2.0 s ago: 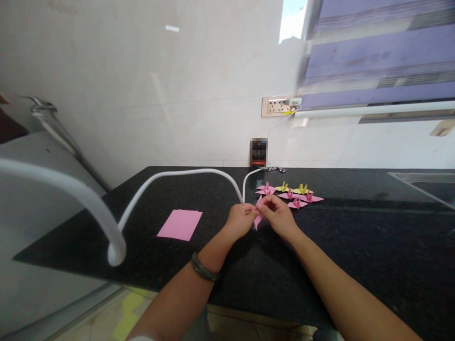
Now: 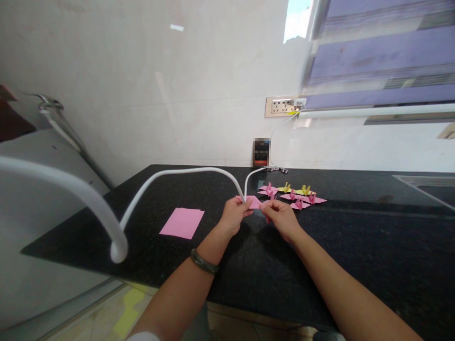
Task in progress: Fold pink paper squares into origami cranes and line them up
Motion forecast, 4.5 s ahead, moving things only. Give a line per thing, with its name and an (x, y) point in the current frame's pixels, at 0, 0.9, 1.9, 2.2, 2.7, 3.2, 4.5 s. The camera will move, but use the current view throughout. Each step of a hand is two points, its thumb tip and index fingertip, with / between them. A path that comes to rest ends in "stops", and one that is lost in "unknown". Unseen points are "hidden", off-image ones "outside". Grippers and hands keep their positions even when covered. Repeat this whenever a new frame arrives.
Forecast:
left hand: (253, 199)/(254, 199) (256, 202)/(257, 206) (258, 207)/(259, 209) (258, 207)/(260, 207) (260, 208)/(261, 209) (259, 206)/(261, 207) (252, 199)/(257, 204)
right hand: (263, 207)/(263, 212) (262, 207)/(261, 211) (264, 206)/(263, 206) (260, 207)/(262, 208) (264, 208)/(263, 210) (264, 207)/(262, 207) (257, 213)/(252, 205)

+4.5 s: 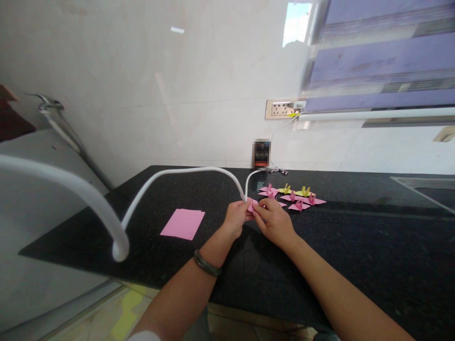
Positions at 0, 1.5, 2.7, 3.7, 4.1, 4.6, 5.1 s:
right hand: (257, 214)/(252, 206) (256, 217)/(255, 212) (259, 213)/(257, 215) (260, 209)/(257, 209) (264, 206)/(262, 210) (261, 211)/(263, 216) (261, 208)/(261, 213)

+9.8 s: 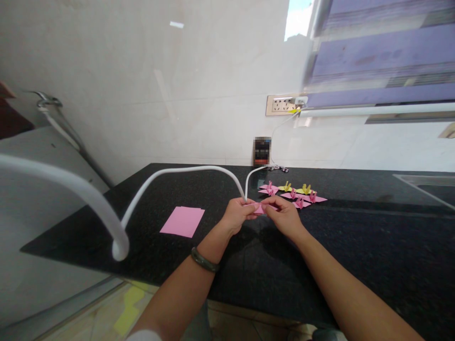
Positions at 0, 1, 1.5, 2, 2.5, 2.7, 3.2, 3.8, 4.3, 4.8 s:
left hand: (260, 206)/(259, 206) (260, 206)/(259, 209) (259, 207)/(260, 208) (259, 208)/(259, 209) (254, 198)/(250, 192) (259, 204)/(258, 203) (259, 206)/(259, 207) (256, 203)/(257, 203) stops

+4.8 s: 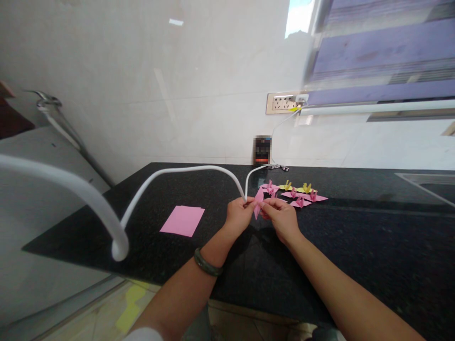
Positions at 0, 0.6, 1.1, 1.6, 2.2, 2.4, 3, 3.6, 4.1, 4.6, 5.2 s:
left hand: (256, 203)/(257, 200) (259, 206)/(262, 208) (260, 208)/(266, 207) (259, 206)/(263, 205) (260, 206)/(262, 203) (261, 205)/(261, 204) (263, 206)/(258, 199) (261, 206)/(258, 205) (258, 206)/(258, 205) (260, 207)/(262, 205) (264, 211)/(265, 204)

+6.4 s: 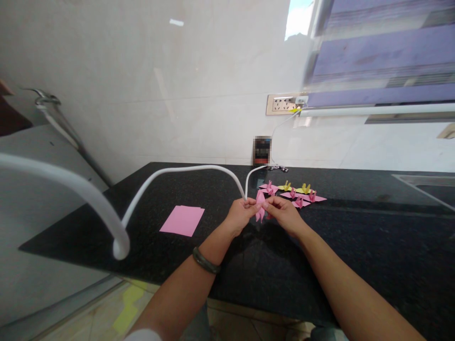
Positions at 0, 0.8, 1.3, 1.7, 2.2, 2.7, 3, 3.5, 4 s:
left hand: (262, 206)/(261, 206) (264, 211)/(265, 215) (263, 209)/(264, 213) (253, 198)/(255, 202) (256, 202)/(255, 201) (258, 201)/(255, 200) (257, 199)/(253, 199) (257, 200)/(257, 201) (253, 199)/(253, 201)

